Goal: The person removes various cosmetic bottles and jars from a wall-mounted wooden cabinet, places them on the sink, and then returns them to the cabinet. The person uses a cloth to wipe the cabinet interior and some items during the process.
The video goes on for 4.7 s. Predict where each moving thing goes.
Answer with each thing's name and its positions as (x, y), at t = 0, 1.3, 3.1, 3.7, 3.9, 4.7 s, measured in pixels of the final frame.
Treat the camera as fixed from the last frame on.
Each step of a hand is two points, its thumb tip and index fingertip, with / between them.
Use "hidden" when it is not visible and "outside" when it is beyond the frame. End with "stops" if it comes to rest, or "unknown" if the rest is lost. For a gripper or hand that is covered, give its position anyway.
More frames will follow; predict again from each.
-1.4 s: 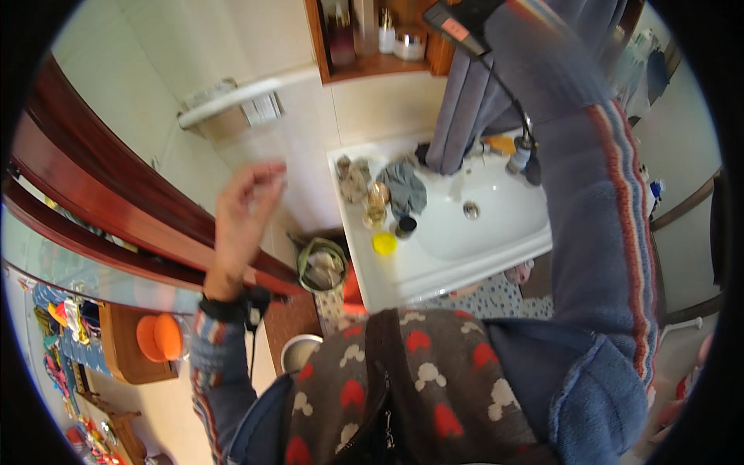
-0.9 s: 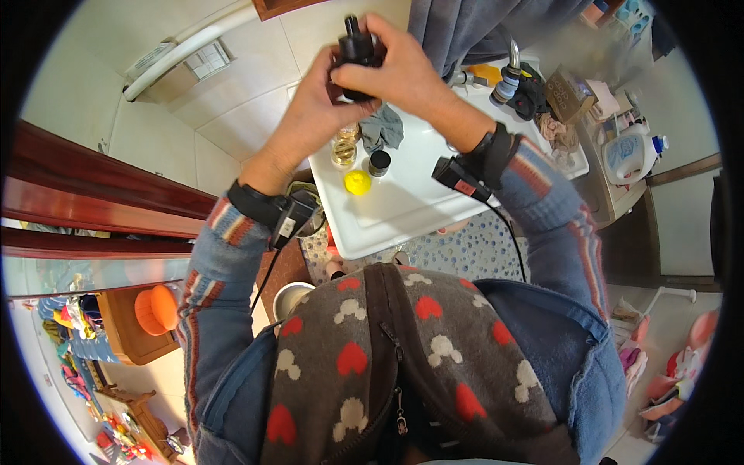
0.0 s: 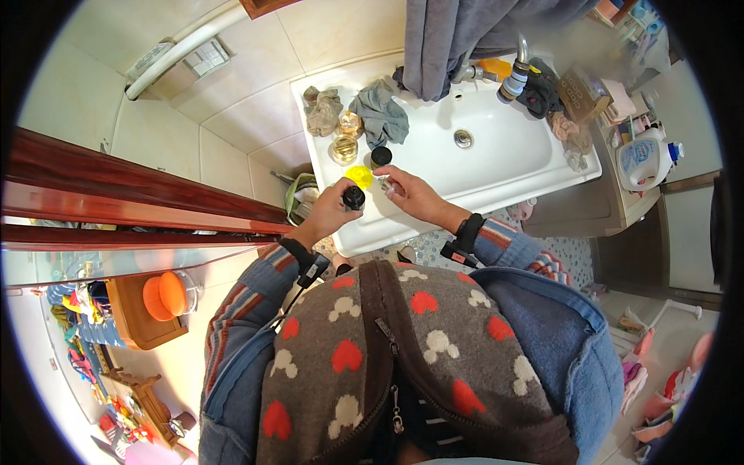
small pink bottle with silver cap: (386, 184) (377, 194) (381, 202) stops
left hand: (361, 215)/(355, 190) (359, 216)/(356, 188) outside (137, 28)/outside outside unknown

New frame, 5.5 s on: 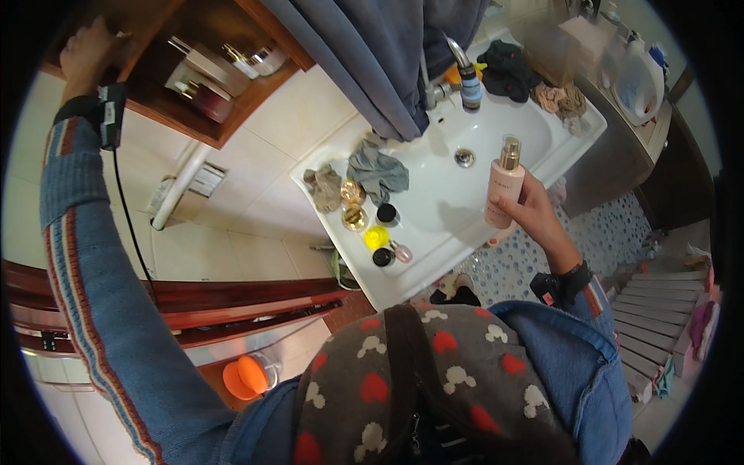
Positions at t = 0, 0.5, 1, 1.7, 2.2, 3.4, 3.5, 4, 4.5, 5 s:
tall pale pink bottle with gold pump: (503, 191) (479, 198) (453, 198) (355, 157) (333, 152) (331, 166) (327, 168) (331, 165) stops
short pale pink bottle with gold cap: hidden hidden hidden (319, 216) (332, 210) stops
gray-blue cloth: (377, 170) (377, 170) (377, 170) (377, 170) (377, 170) (377, 170) (377, 170) (370, 179) (394, 170) (412, 184)
right hand: (495, 198)/(494, 171) (470, 208)/(469, 182) (447, 209)/(444, 185) (356, 169)/(348, 146) (334, 162)/(328, 143) (341, 180)/(331, 166) (340, 182)/(330, 167) (378, 183)/(359, 162) (407, 166)/(398, 152) (426, 182)/(416, 168)

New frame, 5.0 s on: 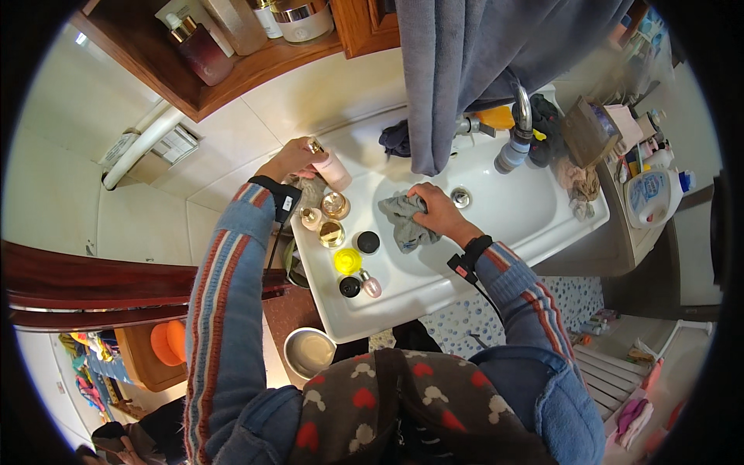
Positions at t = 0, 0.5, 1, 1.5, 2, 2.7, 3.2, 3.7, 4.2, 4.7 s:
gray-blue cloth: (408, 220) (410, 228) (406, 226) (414, 215) (422, 210) hidden hidden outside hidden hidden
left hand: (329, 156)/(322, 154) (314, 157)/(312, 160) (318, 156)/(311, 161) (295, 160)/(288, 160) (327, 181)/(326, 140) (125, 63)/(107, 37) (178, 19)/(141, 6) (189, 22)/(144, 2) (195, 19)/(150, 1) (185, 23)/(143, 4)
right hand: (418, 214)/(412, 197) (426, 223)/(420, 204) (423, 222)/(416, 202) (427, 206)/(421, 183) (427, 182)/(428, 144) unknown

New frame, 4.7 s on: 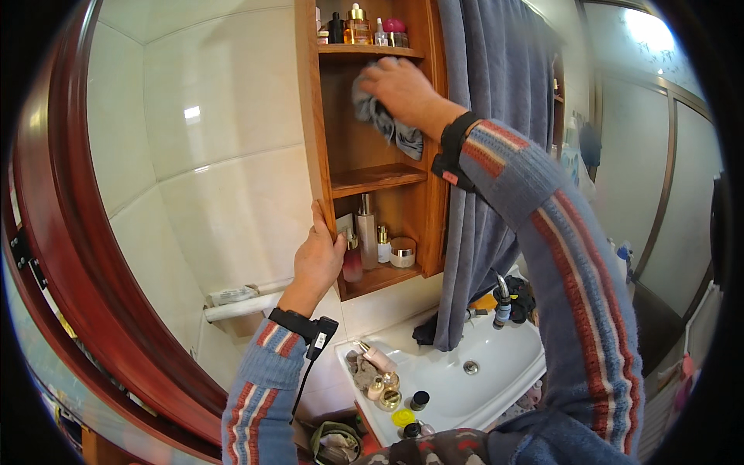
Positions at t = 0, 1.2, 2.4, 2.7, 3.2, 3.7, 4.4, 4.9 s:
gray-blue cloth: (384, 114) (402, 159) (367, 183) (417, 257) (478, 356) (468, 412) (476, 414) (470, 407)
left hand: (342, 235)/(310, 203) (344, 237)/(312, 203) (338, 235)/(305, 198) (338, 228)/(312, 198) (338, 226)/(309, 194) (330, 379)/(317, 362) (334, 427)/(332, 418) (325, 448)/(322, 442)
right hand: (390, 103)/(368, 93) (402, 139)/(393, 133) (354, 170)/(329, 159) (390, 167)/(368, 160) (490, 343)/(468, 337) (472, 427)/(466, 402) (470, 412)/(466, 390) (407, 364)/(390, 349)

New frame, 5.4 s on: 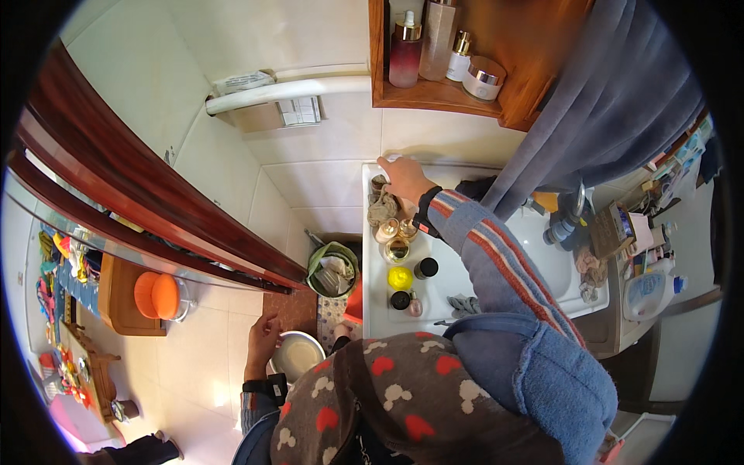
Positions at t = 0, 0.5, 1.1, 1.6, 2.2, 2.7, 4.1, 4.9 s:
tall pale pink bottle with gold pump: (406, 200) (409, 200) (414, 208) (416, 206) (410, 201) (418, 197) outside outside
left hand: (278, 321)/(278, 314) (286, 317)/(285, 310) (289, 323)/(288, 317) (292, 324)/(291, 318) (295, 325)/(293, 320) (293, 318)/(293, 310) (293, 269)/(280, 230) (253, 287)/(253, 274)
right hand: (389, 187)/(381, 162) (399, 192)/(398, 166) (408, 195)/(406, 174) (413, 217)/(414, 180) (411, 215)/(394, 177) (414, 205)/(406, 168) unknown

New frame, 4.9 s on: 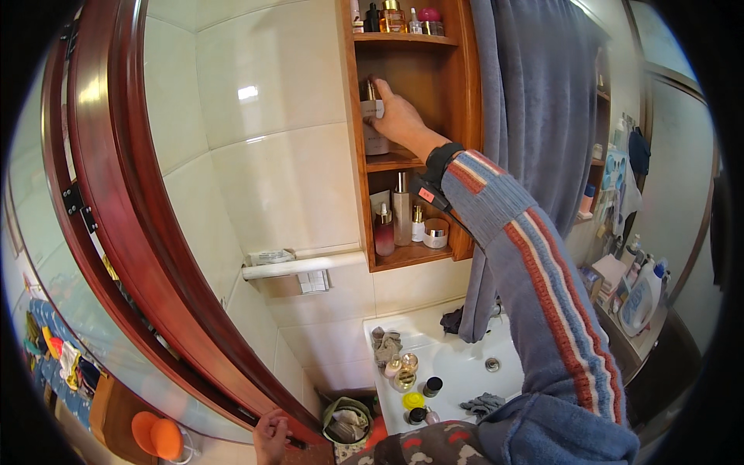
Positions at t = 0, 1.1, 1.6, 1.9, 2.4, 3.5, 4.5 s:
short pale pink bottle with gold cap: (393, 366) (393, 366) (390, 364) (391, 367) (390, 367) (378, 361) (387, 342)
black jar: (432, 386) (432, 386) (429, 386) (428, 387) (428, 389) (423, 127) hidden
left hand: (284, 419)/(282, 410) (369, 397)/(367, 384) (387, 374)/(388, 357) (386, 376)/(389, 360) (389, 377)/(387, 363) (380, 370)/(375, 354) (385, 351)/(383, 331)
right hand: (369, 120)/(375, 78) (435, 369)/(432, 349) (431, 399)/(427, 375) (429, 398)/(426, 378) (427, 400)/(425, 380) (413, 133)/(420, 107) (416, 275)/(406, 255)

